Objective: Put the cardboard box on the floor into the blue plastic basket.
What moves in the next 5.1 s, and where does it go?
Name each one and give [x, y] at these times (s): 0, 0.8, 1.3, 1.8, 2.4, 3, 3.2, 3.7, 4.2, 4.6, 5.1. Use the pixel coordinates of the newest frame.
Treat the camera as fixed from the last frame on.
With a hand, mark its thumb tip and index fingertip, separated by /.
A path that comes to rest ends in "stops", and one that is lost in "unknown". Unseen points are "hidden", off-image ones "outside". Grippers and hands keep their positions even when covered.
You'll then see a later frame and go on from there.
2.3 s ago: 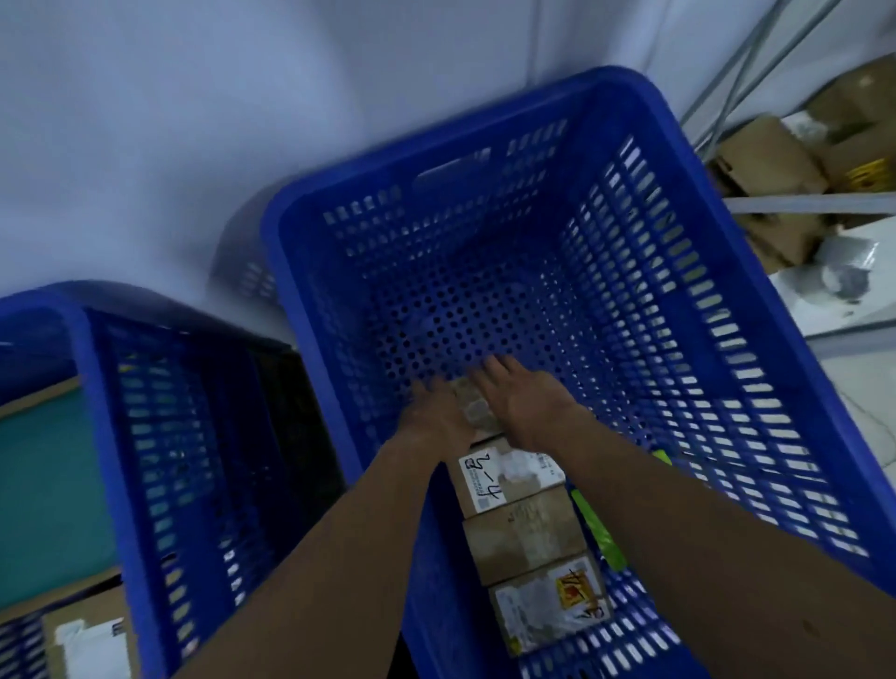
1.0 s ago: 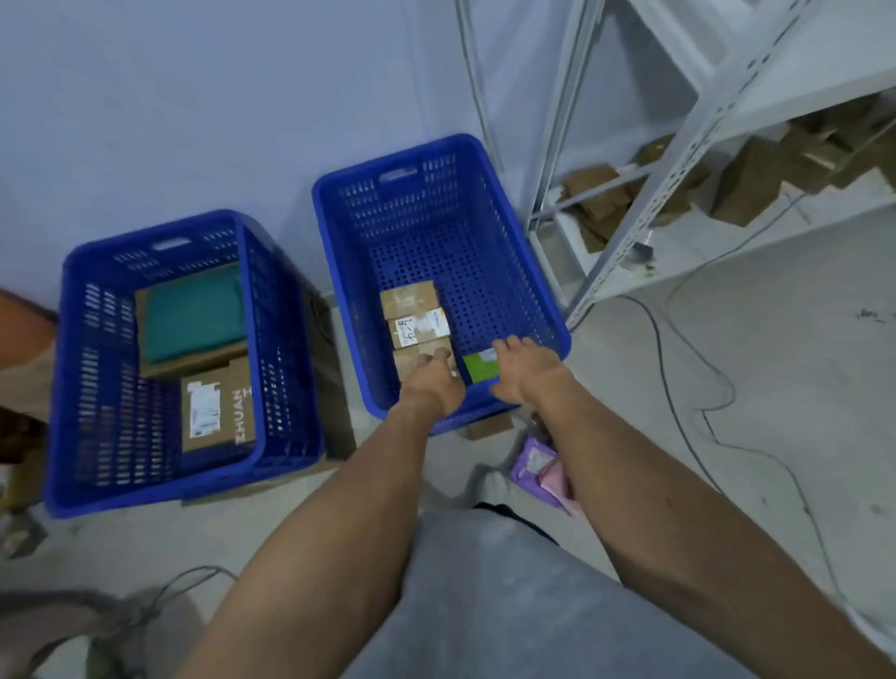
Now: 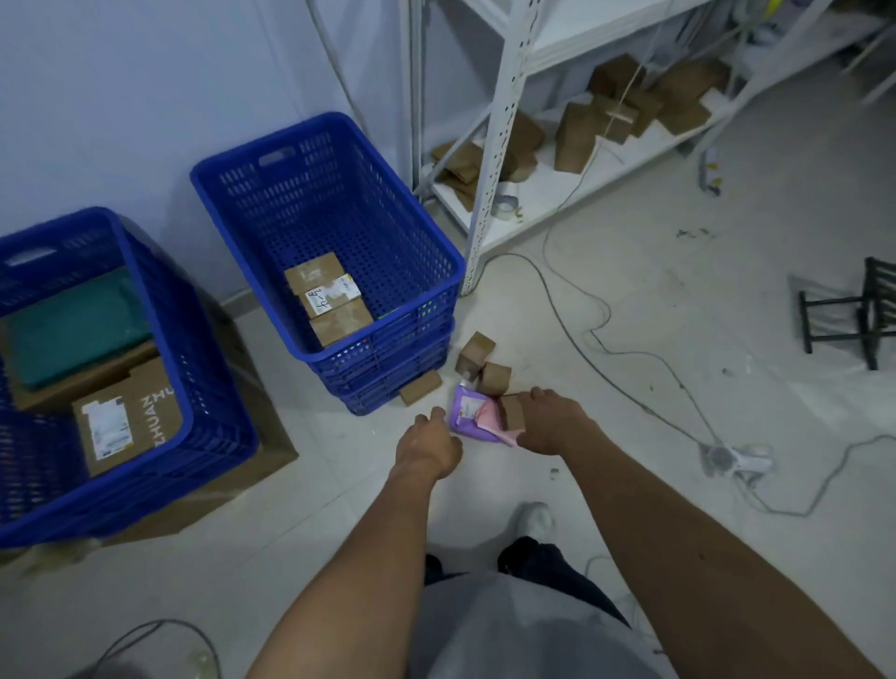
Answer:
flat cardboard box with yellow sticker: [514, 412] [514, 412] [514, 412] [523, 411] [522, 411] [529, 415] [538, 412] [523, 445] [367, 475] [225, 502] [108, 445]
left hand: [455, 436]/[440, 413] [576, 463]/[555, 436] [531, 433]/[527, 413] [520, 428]/[517, 398] [521, 431]/[514, 395] [525, 438]/[525, 392] [539, 438]/[535, 382] [545, 510]/[516, 425] [367, 582]/[320, 490] [217, 616]/[126, 524] [71, 527]/outside
right hand: [516, 434]/[521, 401] [631, 447]/[622, 411] [572, 440]/[568, 412] [534, 427]/[529, 388] [538, 433]/[528, 395] [555, 436]/[546, 387] [580, 436]/[561, 381] [600, 497]/[558, 413] [428, 551]/[367, 458] [256, 588]/[173, 491] [120, 485]/[40, 409]

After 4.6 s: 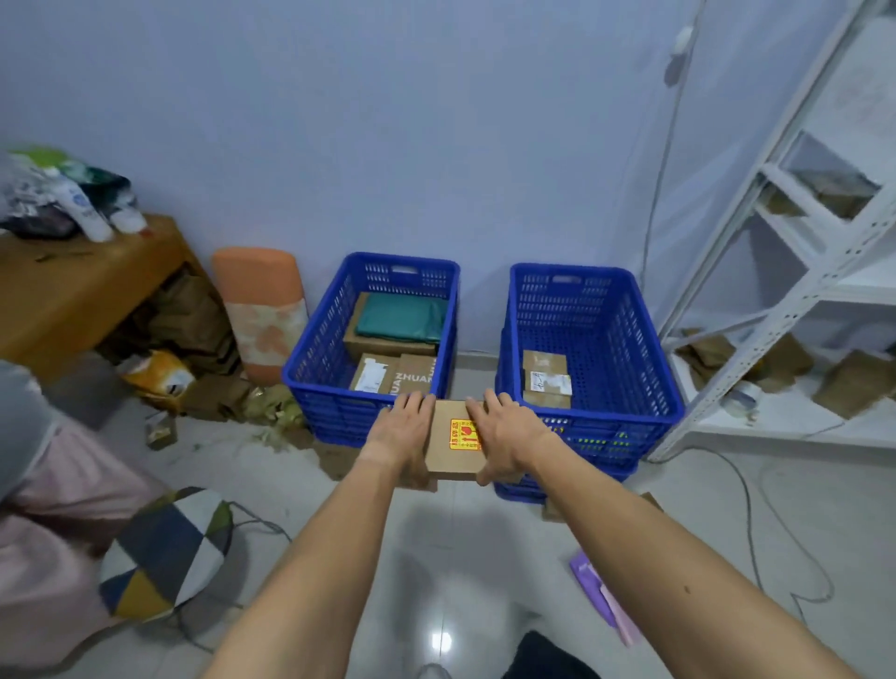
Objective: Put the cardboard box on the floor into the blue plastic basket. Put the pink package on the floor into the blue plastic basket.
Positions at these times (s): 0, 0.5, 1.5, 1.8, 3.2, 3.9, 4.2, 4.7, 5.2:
flat cardboard box with yellow sticker: [456, 437] [412, 358] [370, 344] [387, 355] [415, 350] [419, 364] stops
left hand: [439, 481]/[435, 397] [392, 390]/[393, 334] [350, 361]/[351, 321] [371, 363]/[366, 337] [392, 330]/[399, 331] [421, 312]/[416, 315] [437, 346]/[432, 346] [527, 416]/[520, 410] [680, 535]/[662, 520]
right hand: [474, 479]/[468, 396] [427, 385]/[419, 328] [375, 350]/[374, 317] [381, 358]/[400, 336] [415, 329]/[424, 334] [462, 337]/[474, 337] [489, 365]/[507, 363] [613, 441]/[626, 433] [771, 571]/[782, 563]

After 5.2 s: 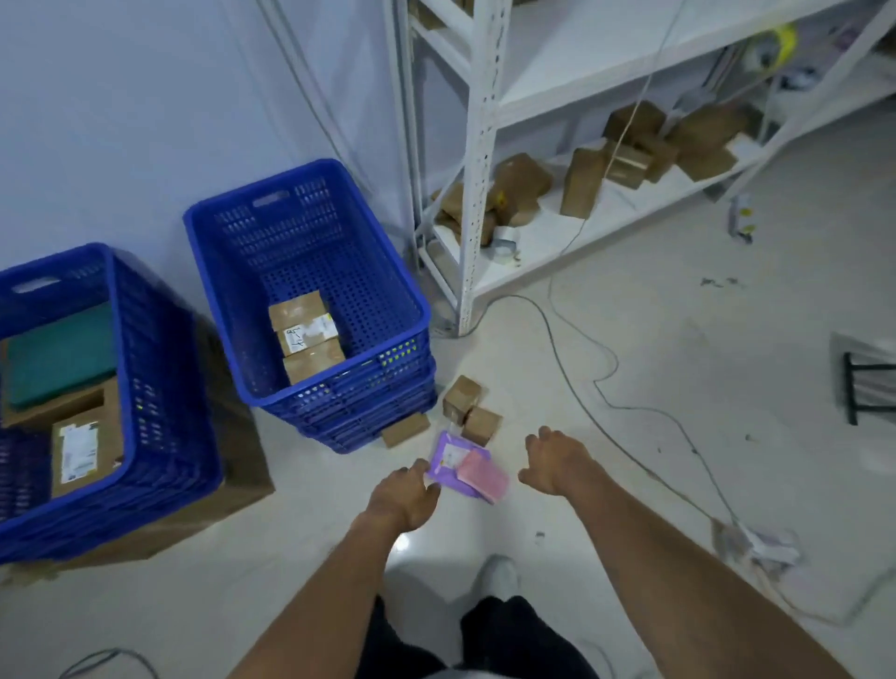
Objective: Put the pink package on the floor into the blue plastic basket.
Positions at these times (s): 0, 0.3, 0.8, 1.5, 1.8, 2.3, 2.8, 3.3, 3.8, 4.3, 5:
pink package: [483, 476] [483, 476] [483, 476] [488, 480] [484, 467] [474, 451] [422, 396] [345, 364] [365, 326] [371, 305] [371, 346]
left hand: [436, 482]/[425, 466] [469, 467]/[461, 459] [466, 463]/[463, 468] [471, 468]/[469, 466] [465, 461]/[464, 461] [445, 443]/[445, 442] [377, 393]/[379, 404] [277, 372]/[292, 370] [316, 350]/[325, 345] [320, 316]/[331, 320] [350, 342]/[350, 348]
right hand: [519, 468]/[532, 444] [535, 489]/[545, 480] [509, 497]/[515, 505] [504, 489]/[502, 489] [500, 473]/[501, 475] [501, 459]/[502, 460] [465, 406]/[467, 399] [397, 364]/[387, 363] [416, 305]/[413, 313] [415, 271]/[415, 281] [380, 318]/[397, 318]

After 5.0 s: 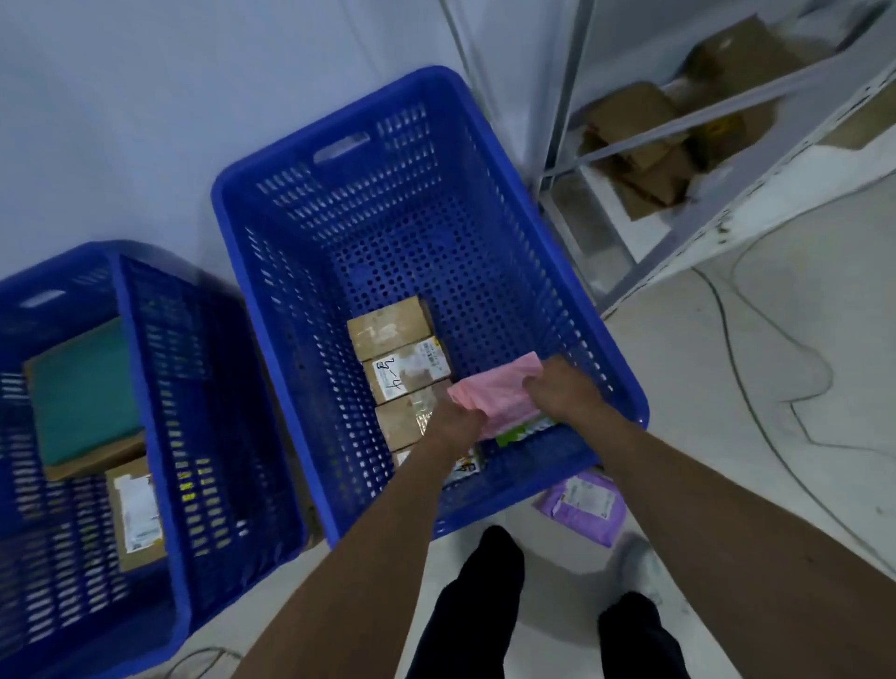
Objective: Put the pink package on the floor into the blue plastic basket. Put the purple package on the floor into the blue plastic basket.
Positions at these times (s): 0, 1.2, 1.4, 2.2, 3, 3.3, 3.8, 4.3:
purple package with white label: [584, 503] [584, 503] [584, 503] [584, 503] [584, 503] [589, 505] [587, 496] [602, 524]
left hand: [480, 419]/[477, 424] [558, 508]/[568, 529] [697, 621]/outside outside [595, 581]/[590, 590] [569, 518]/[560, 513] [563, 496]/[560, 496] [567, 521]/[565, 517]
right hand: [527, 377]/[548, 365] [683, 497]/[695, 456] [818, 615]/[813, 551] outside [661, 608]/[666, 599] [620, 534]/[625, 540] [615, 509]/[617, 505] [644, 547]/[638, 545]

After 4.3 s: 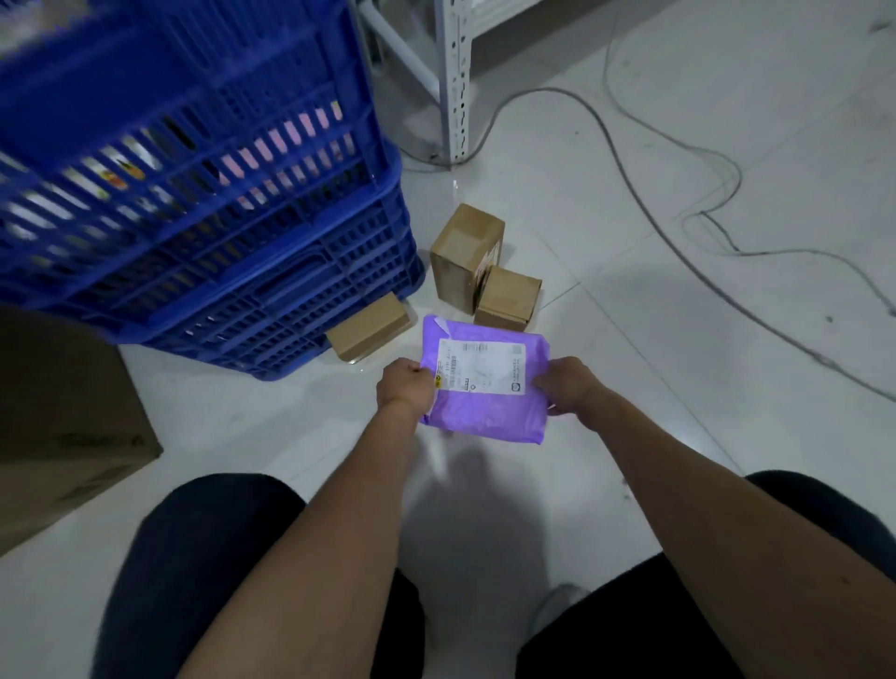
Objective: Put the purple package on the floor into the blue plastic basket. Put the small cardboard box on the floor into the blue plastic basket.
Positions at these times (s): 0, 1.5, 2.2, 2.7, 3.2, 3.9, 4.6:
purple package with white label: [484, 379] hidden outside [200, 53] [232, 107] stops

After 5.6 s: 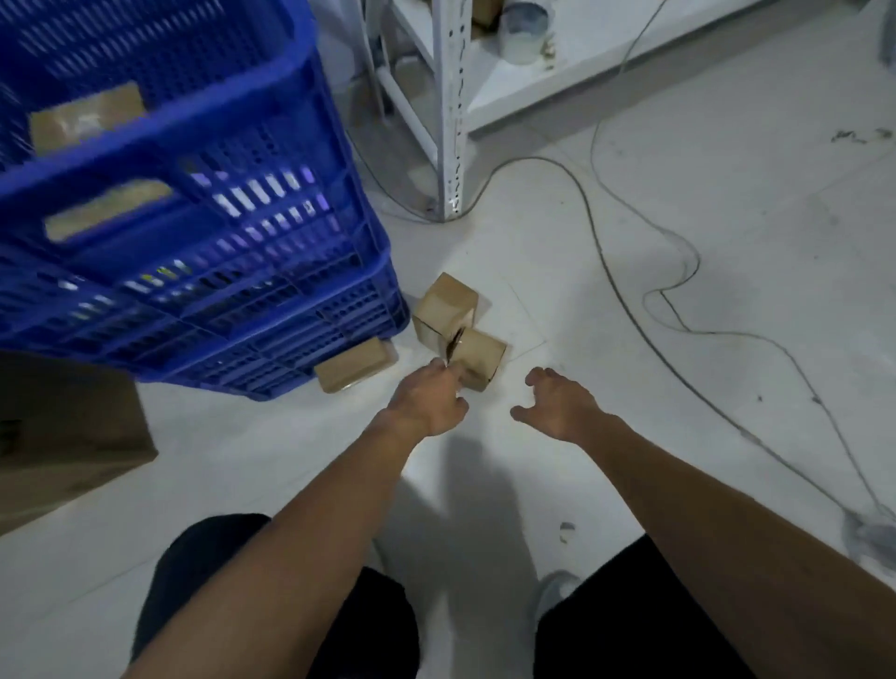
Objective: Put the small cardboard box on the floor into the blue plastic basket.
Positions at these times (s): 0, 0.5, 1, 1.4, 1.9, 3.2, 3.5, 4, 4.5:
small square cardboard box: [477, 357] [488, 363] [489, 365] [486, 355] hidden hidden hidden outside outside
left hand: [464, 397]/[459, 375] [474, 381]/[481, 343] [481, 386]/[480, 342] [479, 394]/[465, 321] unknown
right hand: [512, 407]/[531, 380] [483, 390]/[505, 345] [476, 395]/[499, 354] [485, 406]/[504, 329] unknown

